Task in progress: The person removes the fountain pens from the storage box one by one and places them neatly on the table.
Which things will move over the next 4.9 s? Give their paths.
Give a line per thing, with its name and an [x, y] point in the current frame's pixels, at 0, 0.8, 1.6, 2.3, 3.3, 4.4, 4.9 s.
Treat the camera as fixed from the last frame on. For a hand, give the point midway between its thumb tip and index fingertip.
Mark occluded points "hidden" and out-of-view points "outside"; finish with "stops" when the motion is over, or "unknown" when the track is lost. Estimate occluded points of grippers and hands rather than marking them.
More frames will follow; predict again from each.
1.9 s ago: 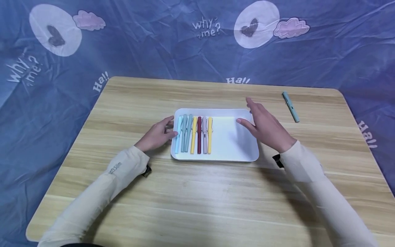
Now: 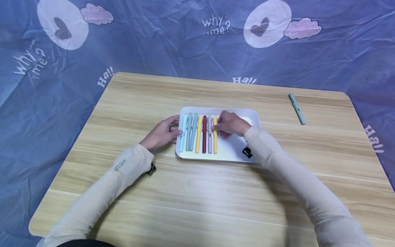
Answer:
yellow fountain pen: [215, 135] [220, 134] [222, 133] [228, 121] [265, 116] [272, 130] [270, 136]
right hand: [219, 127] [221, 130] [223, 129] [230, 116] [269, 109] [276, 126] [274, 132]

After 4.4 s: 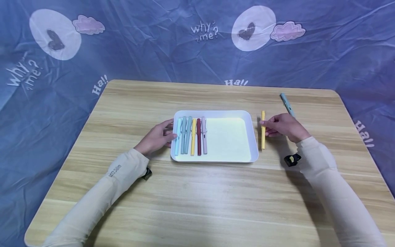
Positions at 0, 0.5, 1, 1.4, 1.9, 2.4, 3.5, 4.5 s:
right hand: [267, 126] [265, 132] [265, 133] [266, 133] [269, 134] [271, 133] [266, 116] [231, 113]

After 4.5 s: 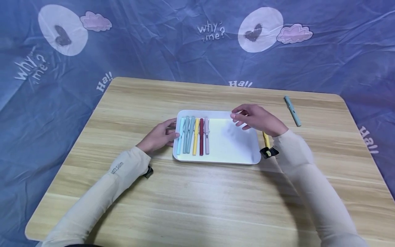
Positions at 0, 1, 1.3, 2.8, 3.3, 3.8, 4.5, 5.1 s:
right hand: [235, 114] [218, 125] [216, 127] [212, 132] [213, 134] stops

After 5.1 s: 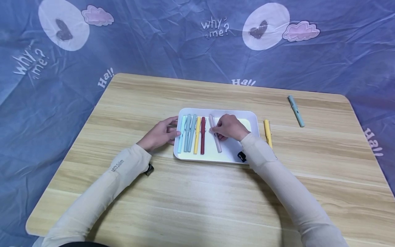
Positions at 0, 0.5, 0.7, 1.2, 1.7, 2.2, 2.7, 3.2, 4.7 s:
pale lilac fountain pen: [215, 134] [216, 131] [216, 130] [223, 123] [239, 116] [254, 117] [268, 122] [275, 128] [276, 139]
right hand: [217, 132] [219, 130] [220, 129] [225, 120] [242, 113] [259, 113] [274, 117] [280, 123] [279, 136]

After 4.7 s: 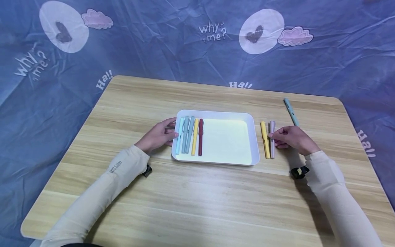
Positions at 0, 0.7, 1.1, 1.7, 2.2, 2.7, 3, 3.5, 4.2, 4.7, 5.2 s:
right hand: [276, 138] [276, 138] [275, 139] [275, 139] [275, 140] [279, 141] [283, 136] [283, 126] [263, 117] [239, 116] [223, 119]

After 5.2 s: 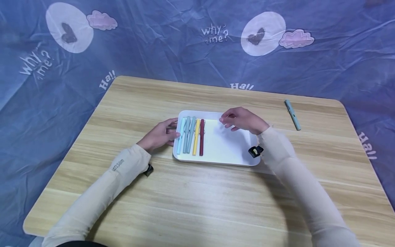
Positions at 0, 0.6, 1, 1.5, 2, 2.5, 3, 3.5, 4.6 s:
dark red fountain pen: [202, 137] [202, 137] [201, 137] [205, 137] [208, 137] [210, 136] [211, 134] [215, 129] [260, 120]
right hand: [225, 120] [210, 128] [207, 133] [207, 133] [210, 134] [211, 133] [213, 132] [217, 125] [265, 115]

